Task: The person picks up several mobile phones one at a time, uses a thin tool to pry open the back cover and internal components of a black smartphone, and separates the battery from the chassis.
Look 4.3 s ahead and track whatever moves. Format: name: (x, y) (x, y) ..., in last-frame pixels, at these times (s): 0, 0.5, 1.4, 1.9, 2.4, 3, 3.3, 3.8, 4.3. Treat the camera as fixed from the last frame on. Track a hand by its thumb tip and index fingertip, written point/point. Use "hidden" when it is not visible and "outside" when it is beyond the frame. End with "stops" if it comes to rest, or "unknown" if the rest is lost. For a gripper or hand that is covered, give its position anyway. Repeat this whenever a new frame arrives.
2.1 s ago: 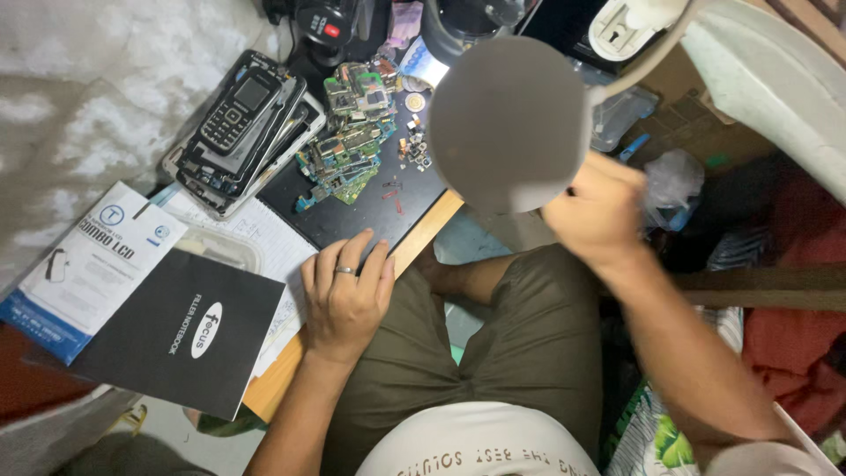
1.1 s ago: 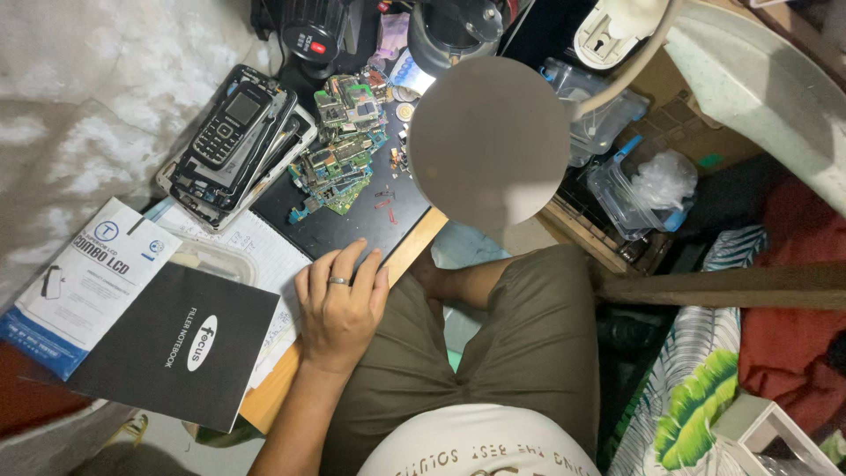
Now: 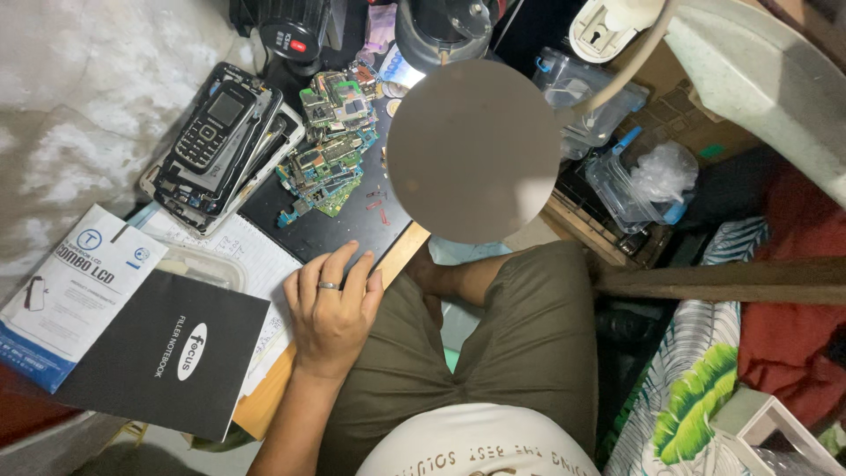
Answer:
black Vivo smartphone with cracked screen: hidden hidden (311, 302) (328, 314) (347, 309) (345, 308) (374, 280) (370, 328) (368, 324)
black Huawei smartphone: hidden hidden (292, 303) (289, 319) (295, 320) (300, 317) (322, 314) (328, 295) (326, 292)
red-trimmed phone stacked with a cracked black phone: hidden hidden (353, 287) (385, 279) (429, 289) (406, 308) (431, 284) (399, 392) (391, 384)
left hand: (375, 273)/(367, 256) (371, 267)/(362, 247) (313, 314)/(325, 293) (318, 317)/(318, 300) (325, 319)/(324, 305) (331, 319)/(323, 295) (313, 312)/(324, 289) (324, 331)/(350, 301) (319, 325)/(336, 305)
right hand: (605, 130)/(630, 115) (613, 147)/(648, 127) (331, 326)/(355, 260) (361, 308)/(374, 252) (431, 289)/(421, 278) (393, 314)/(384, 281) (420, 300)/(420, 265) (409, 351)/(393, 349) (400, 347)/(385, 346)

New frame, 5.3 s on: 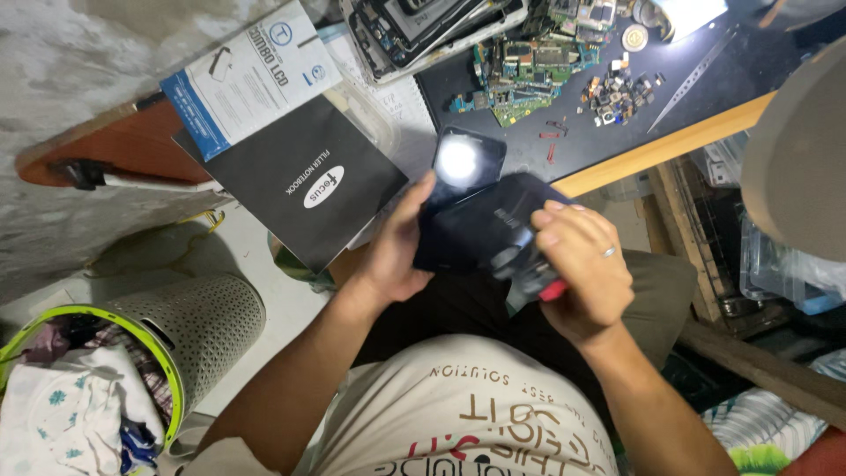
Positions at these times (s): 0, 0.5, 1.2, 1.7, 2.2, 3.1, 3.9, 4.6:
black Vivo smartphone with cracked screen: (486, 227) (526, 183) (534, 179) (525, 185) (518, 192) (504, 192) (307, 136) (322, 142)
black Huawei smartphone: (463, 172) (460, 210) (460, 199) (315, 72) (319, 71) (324, 70) hidden hidden
red-trimmed phone stacked with a cracked black phone: (539, 275) (570, 226) (575, 226) (568, 229) (559, 234) (553, 228) (424, 131) (326, 25)
left hand: (426, 179)/(471, 179) (457, 201)/(459, 161) (442, 208)/(433, 150) (316, 98)/(283, 32) outside (364, 119)/(354, 86) (302, 179)/(275, 128) (320, 179)/(288, 133)
right hand: (540, 251)/(545, 233) (563, 226)/(566, 198) (569, 223)/(573, 205) (561, 230)/(565, 213) (555, 235)/(556, 214) (547, 228)/(550, 201) (425, 130)/(423, 74) (352, 46)/(355, 1)

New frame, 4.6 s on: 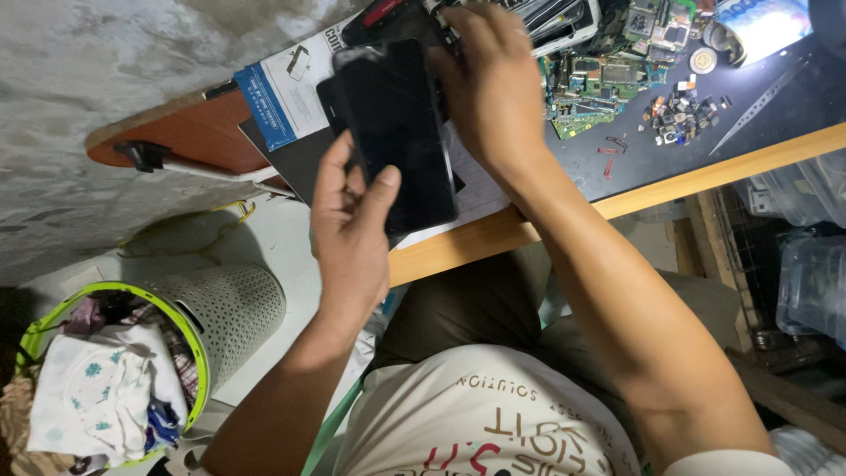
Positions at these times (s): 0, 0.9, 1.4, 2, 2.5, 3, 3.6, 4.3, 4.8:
black Vivo smartphone with cracked screen: (397, 138) (618, 247) (592, 240) (597, 239) (587, 227) (576, 217) (580, 216) (593, 231) (596, 234)
red-trimmed phone stacked with a cracked black phone: (403, 26) (399, 44) stops
thin metal tweezers: (756, 106) (756, 106) (756, 106) (756, 106) (756, 106) (756, 106) (719, 184) (699, 222) (699, 227)
left hand: (391, 174)/(364, 126) (620, 252)/(613, 197) (576, 222)/(583, 168) (566, 202)/(578, 171) (580, 221)/(598, 179) (569, 211)/(566, 180) (571, 222)/(576, 196) (566, 243)/(589, 212) (564, 246)/(591, 216)
right hand: (435, 49)/(448, 6) (628, 278)/(590, 230) (560, 286)/(607, 216) (555, 285)/(624, 214) (565, 303)/(616, 206) (772, 121)/(770, 128) (758, 153)/(754, 154) (662, 222)/(668, 217) (659, 226)/(665, 223)

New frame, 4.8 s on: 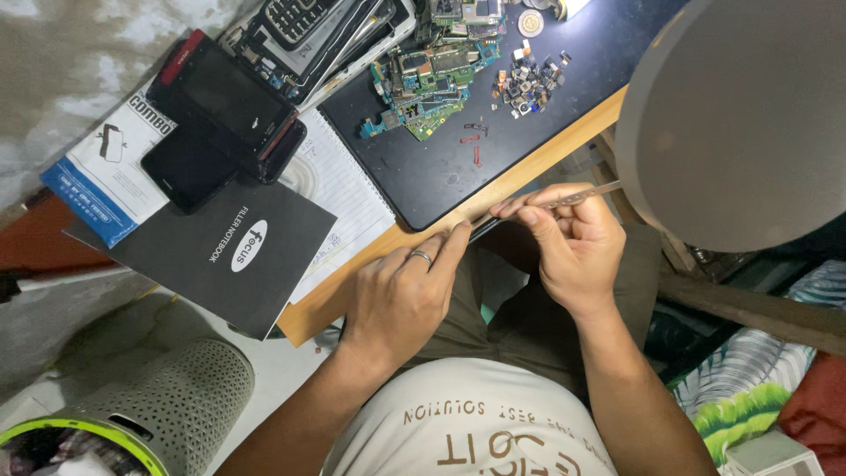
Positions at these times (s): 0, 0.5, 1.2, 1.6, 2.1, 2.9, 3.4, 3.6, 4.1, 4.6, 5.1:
black Vivo smartphone with cracked screen: (473, 234) (473, 232) (475, 220) (469, 220) (468, 220) (465, 221) (464, 223) (461, 224) stops
thin metal tweezers: (562, 200) (520, 223) (566, 194) (554, 185) (555, 186) (558, 193) (558, 204) (564, 221) (538, 274) (553, 240) (551, 249)
left hand: (446, 256)/(460, 220) (446, 255)/(462, 217) (447, 240)/(461, 207) (452, 234)/(459, 206) (452, 234)/(457, 209) (449, 235)/(455, 211) (449, 236)/(454, 213) (445, 240)/(450, 217) stops
right hand: (529, 208)/(535, 202) (500, 220)/(506, 213) (524, 194)/(532, 193) (528, 191)/(529, 191) (516, 192)/(518, 194) (510, 198)/(513, 197) (501, 206)/(506, 203) (499, 216)/(505, 212) (474, 229)/(491, 225) (491, 212)/(499, 209) (488, 226)/(497, 218)

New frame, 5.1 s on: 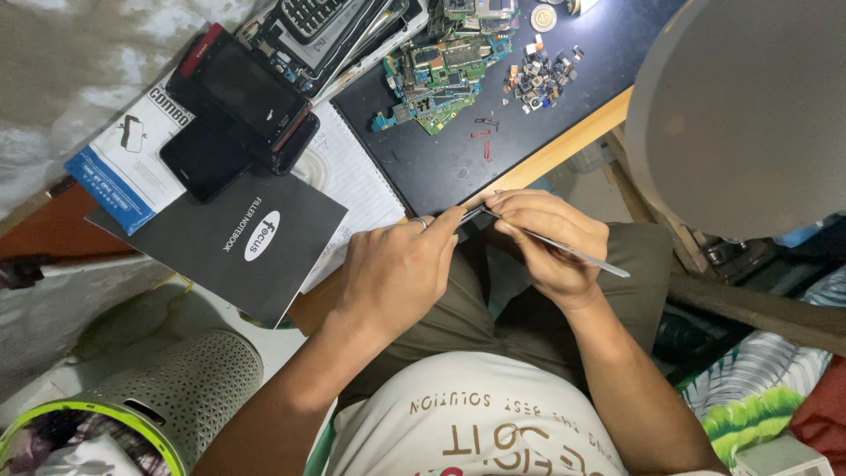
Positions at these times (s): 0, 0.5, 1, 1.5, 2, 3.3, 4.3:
black Vivo smartphone with cracked screen: (467, 222) (468, 222) (465, 224) (444, 265) (458, 239) (475, 210) (475, 212)
thin metal tweezers: (560, 246) (569, 232) (568, 228) (534, 273) (606, 199) (538, 221) (541, 226)
left hand: (454, 237)/(456, 211) (453, 237)/(458, 214) (452, 243)/(457, 215) (451, 242)/(452, 215) (453, 225)/(456, 205) (426, 165)/(430, 173) (418, 172)/(423, 178)
right hand: (497, 222)/(507, 214) (499, 222)/(508, 215) (496, 222)/(504, 212) (474, 221)/(487, 218) (556, 174)/(555, 164) (496, 213)/(491, 207) (500, 217)/(494, 207)

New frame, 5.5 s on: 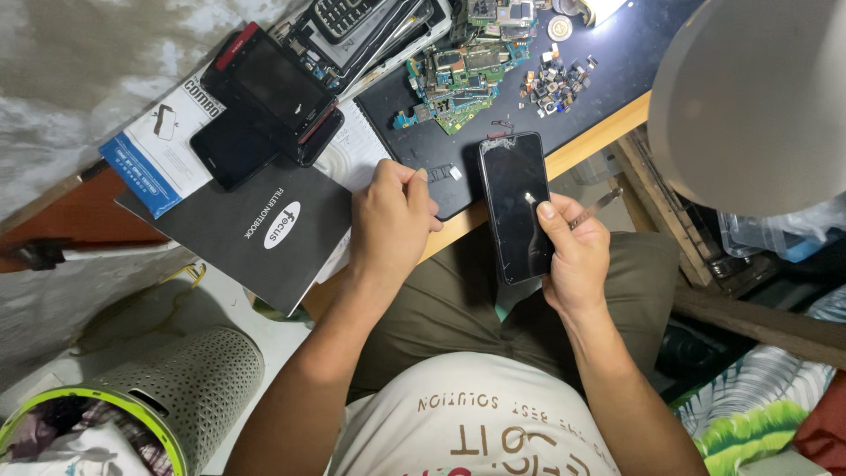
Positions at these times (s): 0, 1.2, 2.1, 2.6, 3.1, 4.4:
black Vivo smartphone with cracked screen: (518, 206) (500, 233) (502, 234) (504, 237) (498, 238) (507, 228)
thin metal tweezers: (582, 217) (550, 221) (546, 233) (556, 232) (559, 237) (572, 233)
left hand: (426, 173)/(419, 184) (464, 184)/(477, 180) (472, 198)/(484, 158) (474, 204)/(484, 167) (455, 203)/(470, 175) (487, 234)/(487, 230)
right hand: (544, 206)/(531, 197) (521, 221)/(501, 221) (526, 224)/(499, 213) (529, 225)/(504, 218) (526, 227)/(504, 218) (538, 220)/(517, 215)

